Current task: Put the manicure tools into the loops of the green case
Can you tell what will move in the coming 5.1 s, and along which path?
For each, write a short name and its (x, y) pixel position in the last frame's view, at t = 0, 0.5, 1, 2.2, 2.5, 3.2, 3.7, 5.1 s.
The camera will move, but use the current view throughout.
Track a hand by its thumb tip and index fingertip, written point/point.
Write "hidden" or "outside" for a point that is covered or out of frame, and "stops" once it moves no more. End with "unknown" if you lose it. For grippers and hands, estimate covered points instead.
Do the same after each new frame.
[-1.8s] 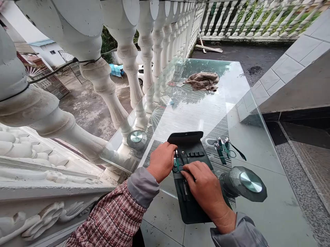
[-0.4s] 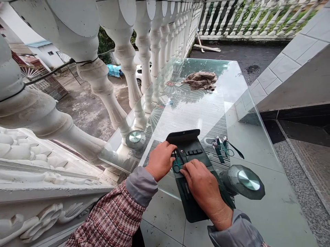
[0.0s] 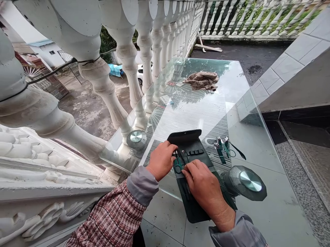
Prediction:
green manicure case: (194, 176) (195, 176) (195, 176) (195, 176) (195, 176) (195, 176) (195, 176) (198, 167)
left hand: (173, 158)/(177, 150) (176, 163)/(178, 150) (175, 163)/(178, 151) (174, 161)/(177, 150) (177, 164)/(177, 150) (176, 165)/(176, 151) (176, 163)/(177, 151) (182, 149)/(181, 147)
right hand: (185, 168)/(187, 175) (186, 169)/(187, 174) (186, 169)/(187, 174) (186, 170)/(188, 174) (185, 169)/(188, 175) (186, 169)/(188, 175) (186, 168)/(188, 174) (218, 151)/(218, 144)

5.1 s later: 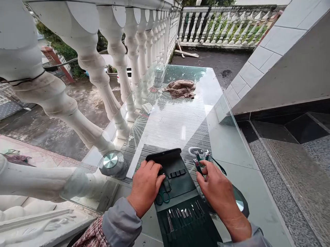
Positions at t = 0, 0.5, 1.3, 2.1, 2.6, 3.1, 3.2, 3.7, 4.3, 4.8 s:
green manicure case: (179, 198) (180, 195) hidden (180, 204) (179, 203) (179, 204) (179, 204) (180, 208) stops
large nail clipper: (199, 168) (197, 174) (178, 169) (172, 169) (169, 167) (167, 166) (166, 167) (173, 170) hidden hidden
left hand: (162, 175)/(161, 172) (166, 177)/(168, 180) unknown
right hand: (200, 172)/(199, 163) (197, 171)/(192, 161) (178, 171)/(178, 159) (177, 172)/(171, 160) (175, 171)/(167, 159) (174, 170)/(165, 160) (173, 170)/(165, 161) (172, 168)/(171, 163) (172, 170)/(166, 170) (177, 190)/(178, 190)

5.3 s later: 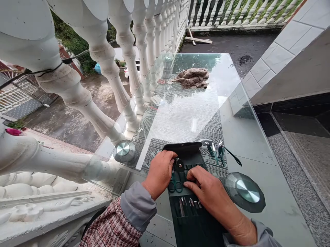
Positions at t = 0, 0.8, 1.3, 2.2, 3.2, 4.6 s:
green and silver nail clipper: (210, 150) (210, 150) (210, 150) (206, 156) (228, 153) (205, 151)
left hand: (173, 160)/(177, 159) (179, 164)/(180, 159) (179, 162)/(182, 158) (177, 160)/(183, 159) (178, 161)/(182, 158) (188, 173)/(188, 162)
right hand: (188, 182)/(191, 184) (200, 178)/(196, 175) (219, 165)/(213, 162) (211, 160)/(206, 159) (228, 154)/(228, 149) (204, 155)/(207, 147)

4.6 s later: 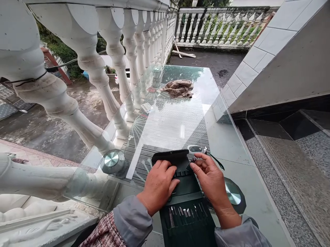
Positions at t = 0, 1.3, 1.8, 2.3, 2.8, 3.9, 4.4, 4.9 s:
green and silver nail clipper: (192, 158) (181, 165) (179, 166) (179, 180) stops
small nail clipper: (205, 151) (205, 151) (205, 151) (205, 151) (206, 153) (198, 160) (219, 150) (194, 168)
left hand: (177, 181)/(177, 170) (175, 177)/(176, 176) (175, 178)/(175, 175) (173, 172)/(175, 172) stops
right hand: (191, 163)/(194, 155) (181, 164)/(179, 157) (180, 166)/(176, 160) (180, 168)/(174, 170) (206, 158)/(205, 151) (201, 162)/(200, 163) (217, 154)/(215, 151) (197, 173)/(193, 156)

